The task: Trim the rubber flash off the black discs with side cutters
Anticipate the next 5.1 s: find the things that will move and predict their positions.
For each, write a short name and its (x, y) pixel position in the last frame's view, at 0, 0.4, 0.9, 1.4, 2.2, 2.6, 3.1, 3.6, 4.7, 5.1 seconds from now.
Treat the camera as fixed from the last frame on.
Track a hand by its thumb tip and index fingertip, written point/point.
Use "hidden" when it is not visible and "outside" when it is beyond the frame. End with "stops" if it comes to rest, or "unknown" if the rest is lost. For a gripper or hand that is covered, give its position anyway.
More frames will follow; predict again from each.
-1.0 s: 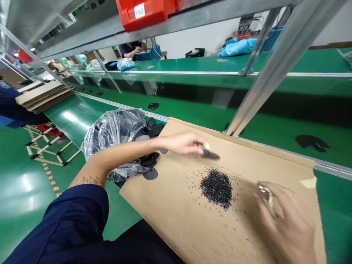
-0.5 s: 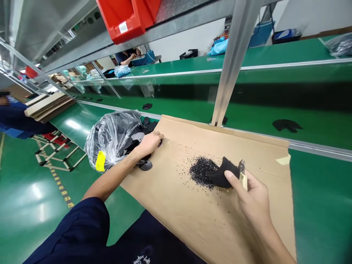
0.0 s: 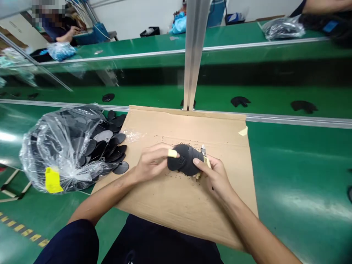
side cutters with taped handles: (205, 157) (202, 162) (202, 161) (200, 164) (200, 165) (198, 167) (196, 175) (195, 174) (192, 169) (192, 171)
black fan-shaped rubber piece: (191, 161) (190, 163) (188, 161) (186, 162) (184, 161) (183, 162) (180, 170) (181, 169) (176, 167) (178, 169)
black oval disc: (177, 158) (181, 159) (180, 159) (178, 160) (178, 159) (177, 161) (177, 170) stops
left hand: (170, 156)/(177, 157) (175, 158)/(180, 153) (180, 159)/(179, 148) (178, 158)/(179, 145) (180, 156)/(180, 148) (179, 161)/(181, 159) (182, 173)/(184, 162) (181, 169)/(183, 162) (181, 170)/(182, 164) (181, 172)/(184, 165)
right hand: (193, 158)/(195, 163) (189, 160)/(190, 163) (185, 161)/(188, 161) (185, 161)/(187, 162) (183, 163)/(187, 166) (183, 167)/(186, 161) (188, 171)/(183, 168) (186, 170)/(182, 169) (191, 166)/(186, 161) (192, 165)/(189, 164)

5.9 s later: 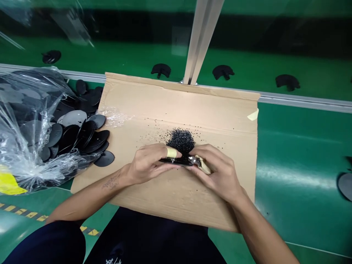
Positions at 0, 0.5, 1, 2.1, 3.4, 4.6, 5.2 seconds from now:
side cutters with taped handles: (199, 163) (216, 165) (196, 164) (214, 160) (200, 164) (207, 164) (209, 162)
black fan-shaped rubber piece: (180, 161) (184, 167) (186, 171) (183, 161) (121, 62) (86, 60) (86, 60)
black oval disc: (176, 161) (178, 164) (181, 168) (178, 160) (119, 62) (86, 60) (86, 60)
black fan-shaped rubber piece: (161, 70) (161, 70) (161, 70) (161, 70) (161, 70) (187, 158) (191, 155)
black oval disc: hidden hidden hidden hidden hidden (96, 92) (99, 82)
left hand: (179, 166)/(179, 158) (172, 156)/(183, 156) (176, 162)/(185, 161) (179, 159)/(186, 151) (128, 52)/(124, 50) (97, 96)/(95, 93) (94, 84)/(90, 87)
right hand: (189, 164)/(189, 156) (202, 157)/(200, 156) (197, 156)/(193, 154) (198, 156)/(198, 151) (206, 155)/(196, 155) (194, 157)/(194, 155) (195, 154)/(196, 152)

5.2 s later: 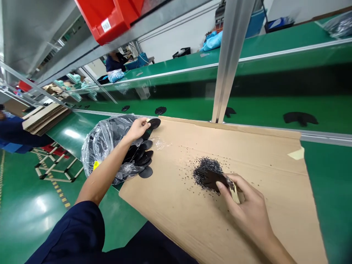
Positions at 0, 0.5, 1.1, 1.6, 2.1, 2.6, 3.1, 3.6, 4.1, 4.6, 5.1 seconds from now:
side cutters with taped handles: (233, 191) (239, 186) (233, 186) (232, 185) (233, 187) (231, 187) (229, 191) (227, 198) (225, 199) stops
black fan-shaped rubber piece: (215, 180) (217, 183) (215, 186) (216, 186) (217, 187) (215, 187) (212, 187) (213, 197) (216, 204) (216, 209) (216, 206)
black oval disc: (154, 123) (202, 174) (200, 177) (202, 176) (203, 177) (203, 177) (200, 178) (200, 185) (201, 188) stops
left hand: (151, 124)/(149, 126) (206, 170)/(207, 167) (205, 172)/(202, 165) (203, 173)/(203, 162) (204, 176)/(203, 165) (204, 175)/(203, 165) (205, 178)/(201, 180) (207, 188)/(208, 179) (207, 191)/(212, 179) (205, 192)/(209, 185) (208, 196)/(212, 181)
right hand: (218, 180)/(220, 179) (220, 177)/(223, 181) (216, 178)/(218, 180) (214, 178)/(217, 178) (215, 177)/(218, 177) (213, 178)/(217, 179) (212, 183)/(213, 180) (213, 190)/(210, 187) (212, 192)/(209, 189) stops

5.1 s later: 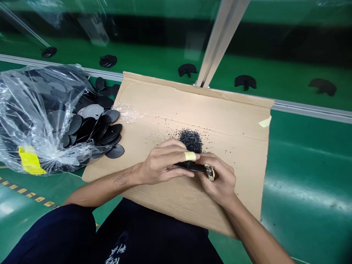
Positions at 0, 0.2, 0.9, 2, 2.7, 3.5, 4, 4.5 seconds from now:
side cutters with taped handles: (210, 172) (215, 165) (201, 163) (200, 173) (204, 166) (204, 159) (213, 164) (206, 169)
black fan-shaped rubber piece: (194, 167) (186, 158) (188, 162) (190, 161) (195, 170) (196, 167) (197, 162) (183, 145)
black oval disc: (188, 166) (179, 157) (184, 161) (187, 161) (189, 167) (190, 165) (193, 162) (176, 145)
left hand: (196, 173)/(200, 157) (191, 164)/(194, 153) (192, 168)/(194, 160) (185, 155)/(193, 155) (190, 166)/(194, 162) (189, 164)/(197, 157) (194, 165)/(196, 153) (178, 136)/(178, 140)
right hand: (196, 164)/(194, 164) (200, 160)/(199, 153) (200, 159)/(196, 154) (198, 164)/(193, 162) (205, 158)/(199, 154) (210, 155)/(201, 153) (201, 160)/(203, 160) (211, 160)/(200, 160)

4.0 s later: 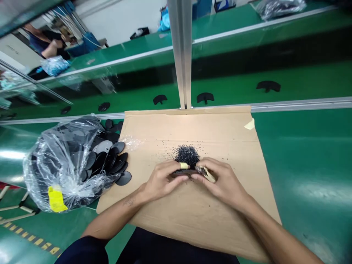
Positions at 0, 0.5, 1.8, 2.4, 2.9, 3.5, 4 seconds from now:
side cutters with taped handles: (205, 173) (200, 180) (214, 172) (213, 166) (215, 166) (211, 166) (209, 169)
black fan-shaped rubber piece: (187, 173) (170, 161) (120, 110) stops
black oval disc: (183, 173) (164, 161) (120, 110) stops
black fan-shaped rubber piece: (160, 99) (160, 99) (190, 163) (194, 164) (196, 167) (193, 168) (190, 168)
black oval disc: hidden hidden hidden hidden (146, 146) (182, 164) (181, 167)
left hand: (189, 177)/(189, 166) (169, 154)/(171, 158) (182, 162)/(191, 159) (117, 119)/(114, 114) (141, 148)/(138, 136) (182, 165)/(179, 162) (182, 163)/(182, 155)
right hand: (194, 171)/(196, 172) (203, 170)/(193, 172) (200, 168)/(195, 156) (199, 162)/(201, 161) (198, 162)/(209, 170) (193, 165)/(200, 168) (192, 166)/(198, 168)

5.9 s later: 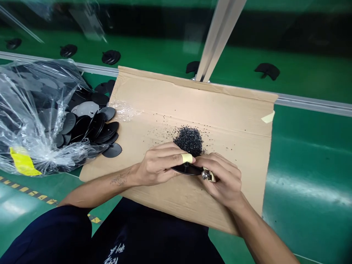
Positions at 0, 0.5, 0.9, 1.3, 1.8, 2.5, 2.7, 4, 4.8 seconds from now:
side cutters with taped handles: (208, 175) (207, 176) (206, 177) (209, 177) (201, 162) (201, 164) (201, 167) (206, 162) (201, 166)
black fan-shaped rubber piece: (190, 169) (189, 172) (189, 173) (191, 170) (186, 163) (187, 165) (186, 166) (191, 165) (193, 169)
black oval disc: (185, 169) (185, 171) (185, 172) (187, 170) (182, 162) (183, 165) (183, 166) (186, 162) (188, 165)
left hand: (188, 167)/(200, 159) (186, 166)/(198, 161) (183, 166)/(196, 161) (190, 171)/(200, 161) (188, 166)/(194, 157) (188, 167)/(193, 161) (190, 169)/(195, 160) (182, 159)/(193, 157) (185, 164)/(194, 159)
right hand: (196, 165)/(191, 164) (196, 167)/(192, 165) (196, 168)/(191, 166) (195, 169)/(192, 167) (200, 158)/(198, 151) (201, 159)/(196, 155) (203, 159)/(197, 159) (205, 157)/(199, 152) (204, 157)/(201, 159)

